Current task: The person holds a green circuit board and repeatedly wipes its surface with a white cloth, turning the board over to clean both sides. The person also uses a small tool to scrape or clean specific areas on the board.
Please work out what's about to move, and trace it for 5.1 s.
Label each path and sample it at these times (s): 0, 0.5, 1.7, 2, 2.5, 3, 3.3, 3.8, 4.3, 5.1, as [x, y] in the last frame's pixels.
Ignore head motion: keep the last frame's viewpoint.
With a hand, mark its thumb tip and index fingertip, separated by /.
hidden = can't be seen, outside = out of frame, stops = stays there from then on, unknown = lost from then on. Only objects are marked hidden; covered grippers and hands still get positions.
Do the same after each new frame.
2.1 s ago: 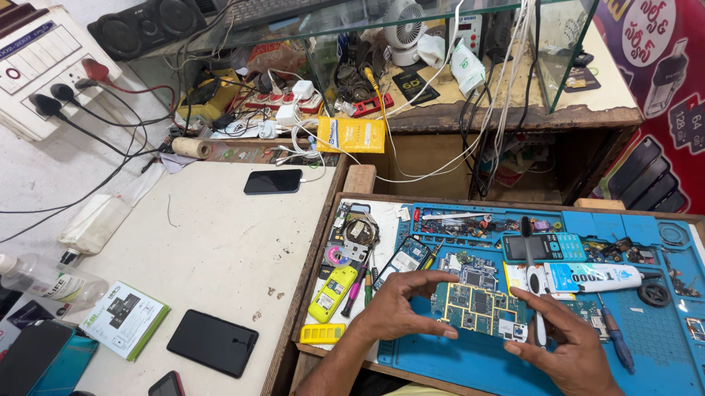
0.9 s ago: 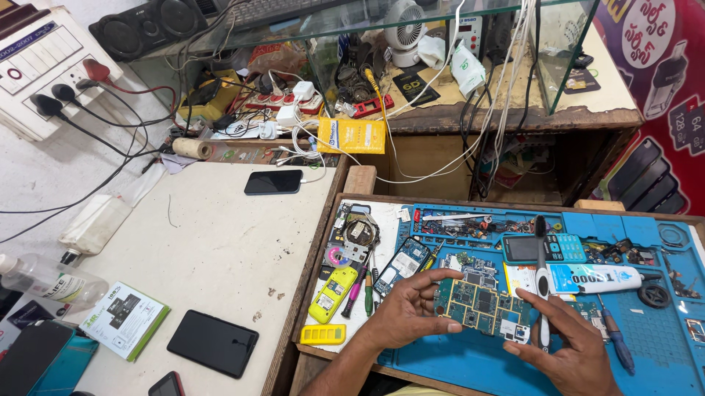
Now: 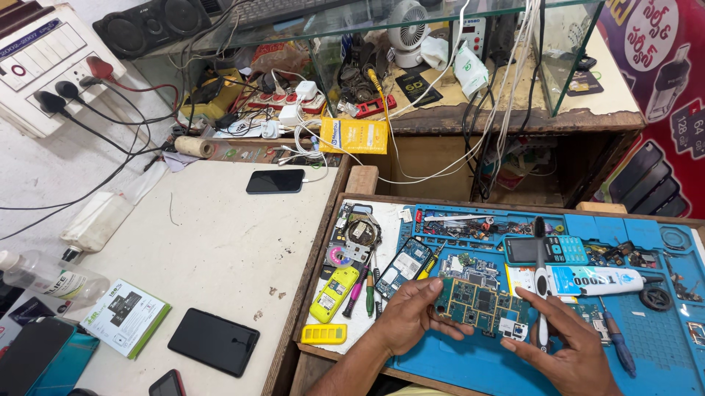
green circuit board: [483, 307] [482, 305] [459, 257] [466, 263] [458, 253] [488, 275] [475, 264] [457, 243] [486, 275] [472, 259]
black and white toothbrush: [542, 283] [546, 280] [511, 298] [511, 298] [477, 318] [500, 313] [497, 305] [492, 309] [528, 285] [489, 310]
left hand: [437, 278]/[466, 287] [437, 280]/[462, 291] [429, 270]/[441, 249] [432, 273]/[450, 257] [425, 269]/[441, 249] [454, 287]/[474, 275] [441, 275]/[459, 263] [424, 262]/[443, 255] [452, 289]/[474, 276] [438, 277]/[460, 272]
right hand: [507, 345]/[522, 295] [510, 340]/[524, 291] [524, 321]/[520, 290] [518, 324]/[516, 293] [494, 353]/[477, 323] [507, 338]/[498, 309] [508, 336]/[497, 306] [507, 341]/[494, 309] [537, 312]/[534, 283] [505, 343]/[491, 317]

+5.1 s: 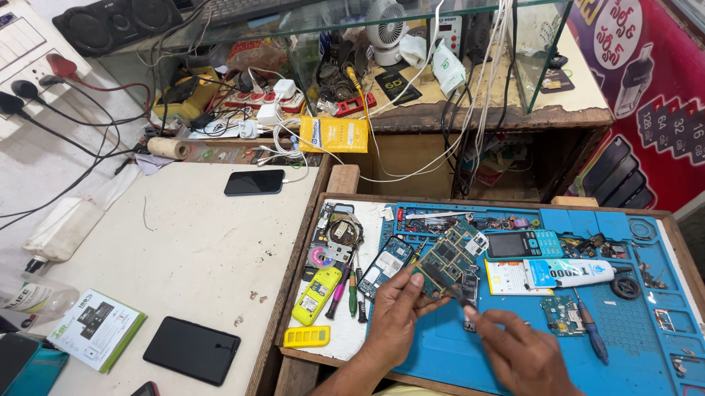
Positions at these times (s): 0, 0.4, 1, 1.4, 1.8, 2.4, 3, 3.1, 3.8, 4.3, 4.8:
green circuit board: [451, 256] [453, 261] [426, 239] [427, 240] [461, 264] [436, 247] [436, 247] [439, 249] [455, 262] [444, 256] [438, 255]
black and white toothbrush: [467, 306] [492, 286] [483, 297] [492, 292] [498, 288] [477, 297] [476, 300] [478, 298] [485, 291] [471, 305] [476, 302]
left hand: [417, 274]/[439, 269] [419, 276]/[441, 268] [394, 261]/[413, 252] [397, 261]/[413, 250] [441, 295]/[445, 279] [429, 288]/[420, 257] [433, 288]/[424, 255] [434, 291]/[424, 259] [441, 301]/[439, 267] [434, 296]/[430, 263] [430, 292]/[427, 260]
right hand: [483, 337]/[469, 312] [503, 317]/[496, 289] [494, 328]/[486, 300] [500, 320]/[498, 292] [505, 317]/[503, 286] [486, 323]/[481, 296] [484, 326]/[479, 301] [487, 324]/[482, 300] [495, 318]/[487, 295] [485, 334]/[473, 305] [491, 330]/[478, 301]

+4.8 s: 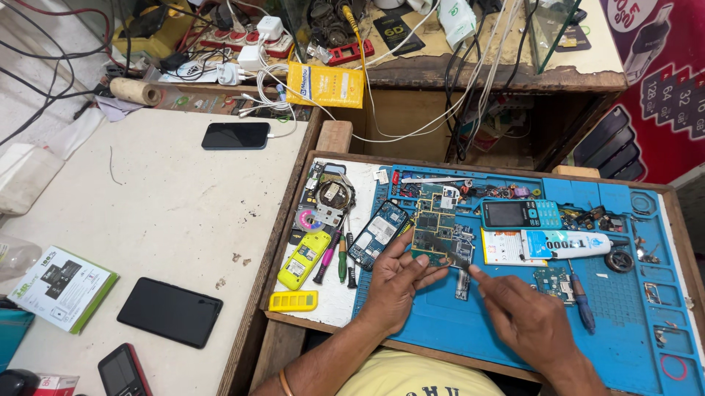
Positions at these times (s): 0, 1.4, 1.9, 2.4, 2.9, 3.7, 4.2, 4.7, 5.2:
green circuit board: [435, 221] [434, 224] [454, 231] [474, 251] [484, 259] [486, 262] [477, 267] [474, 266] [465, 267]
black and white toothbrush: [471, 270] [514, 245] [507, 238] [490, 253] [488, 248] [497, 245] [487, 251] [487, 252] [499, 246]
left hand: [425, 259]/[423, 226] [426, 256]/[427, 226] [432, 264]/[441, 240] [443, 279]/[448, 259] [445, 276]/[451, 271] [436, 262]/[458, 262] [429, 257]/[453, 269] [427, 255]/[449, 266] [420, 250]/[442, 262]
right hand: [484, 298]/[474, 269] [526, 262]/[516, 239] [514, 269]/[502, 255] [502, 282]/[490, 272] [503, 278]/[493, 280] [510, 274]/[501, 269] [502, 280]/[493, 273] [501, 280]/[492, 274] [511, 274]/[502, 271]

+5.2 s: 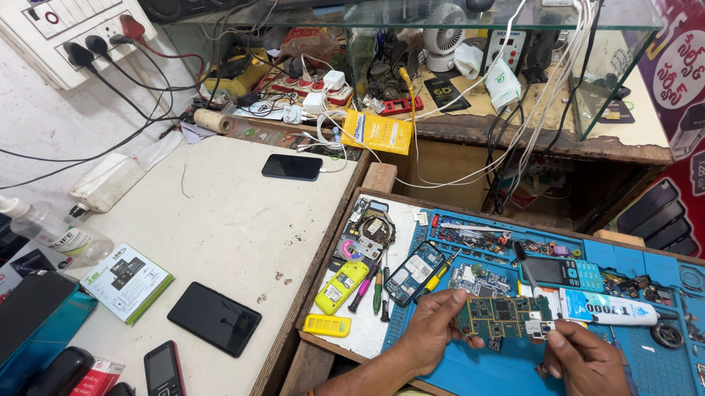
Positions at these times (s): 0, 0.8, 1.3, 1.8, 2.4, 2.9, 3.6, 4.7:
green circuit board: [503, 317] [493, 317] [500, 306] [503, 309] [505, 309] [504, 309] [490, 292] [498, 308]
black and white toothbrush: [541, 301] [525, 316] [529, 304] [534, 306] [537, 304] [536, 305] [544, 307] [543, 303]
left hand: [460, 290]/[482, 307] [450, 283]/[469, 302] [455, 287]/[471, 299] [458, 289]/[473, 298] [460, 289]/[473, 300] [456, 288]/[473, 299] [449, 282]/[467, 292] [457, 288]/[475, 298]
right hand: [553, 333]/[542, 328] [527, 351]/[527, 342] [539, 341]/[537, 333] [542, 339]/[540, 333] [539, 340]/[540, 331] [541, 342]/[540, 335] [547, 335]/[532, 323] [542, 335]/[540, 330]

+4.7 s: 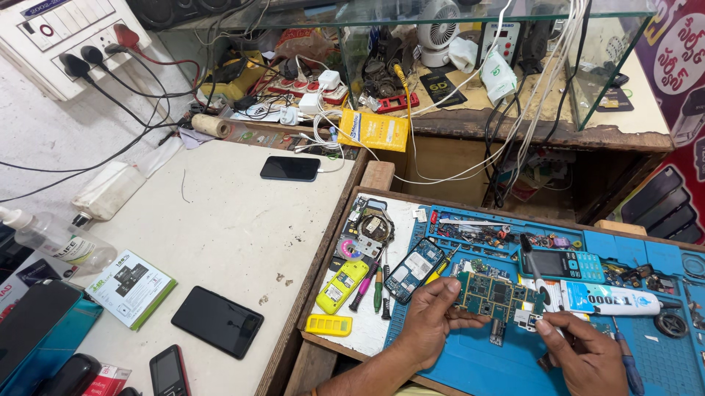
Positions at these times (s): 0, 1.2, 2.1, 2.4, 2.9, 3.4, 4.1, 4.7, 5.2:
green circuit board: [498, 300] [498, 299] [498, 300] [497, 299] [498, 302] [506, 309] [498, 309] [499, 312] [502, 319]
left hand: [455, 282]/[473, 292] [455, 281]/[473, 293] [456, 281]/[473, 291] [456, 282]/[473, 291] [456, 282]/[475, 294] [462, 287]/[481, 300] [469, 292]/[487, 298] [472, 295]/[488, 302] [477, 303]/[492, 307]

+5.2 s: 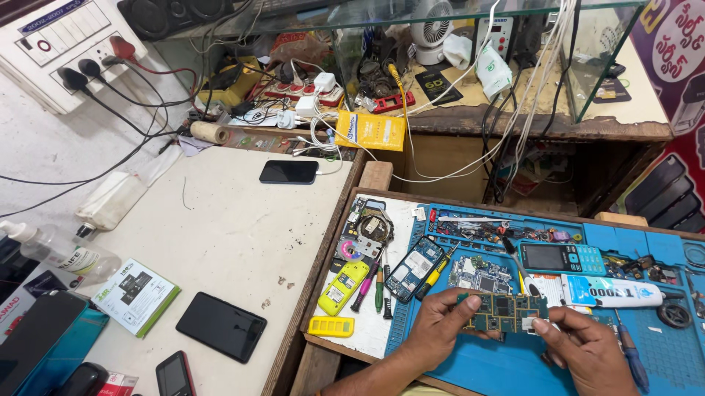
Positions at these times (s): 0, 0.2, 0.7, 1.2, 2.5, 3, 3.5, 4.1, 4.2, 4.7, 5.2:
green circuit board: [502, 314] [504, 314] [503, 314] [513, 304] [517, 314] [521, 317] [481, 275] stops
black and white toothbrush: [532, 290] [531, 293] [523, 296] [531, 295] [527, 293] [519, 297] [550, 282] [516, 305] [514, 304] [505, 311] [498, 317]
left hand: [475, 299]/[491, 303] [475, 300]/[490, 303] [473, 298]/[490, 303] [472, 293]/[486, 302] [483, 306]/[490, 307] [482, 308]/[493, 309] [444, 271]/[464, 275] stops
right hand: [541, 327]/[535, 324] [535, 330]/[532, 322] [529, 330]/[531, 325] [537, 328]/[538, 324] [534, 330]/[532, 324] [536, 336]/[534, 327] [558, 317]/[554, 290] [522, 330]/[521, 307] [524, 329]/[519, 306] [513, 334]/[512, 305] [506, 341]/[501, 309]

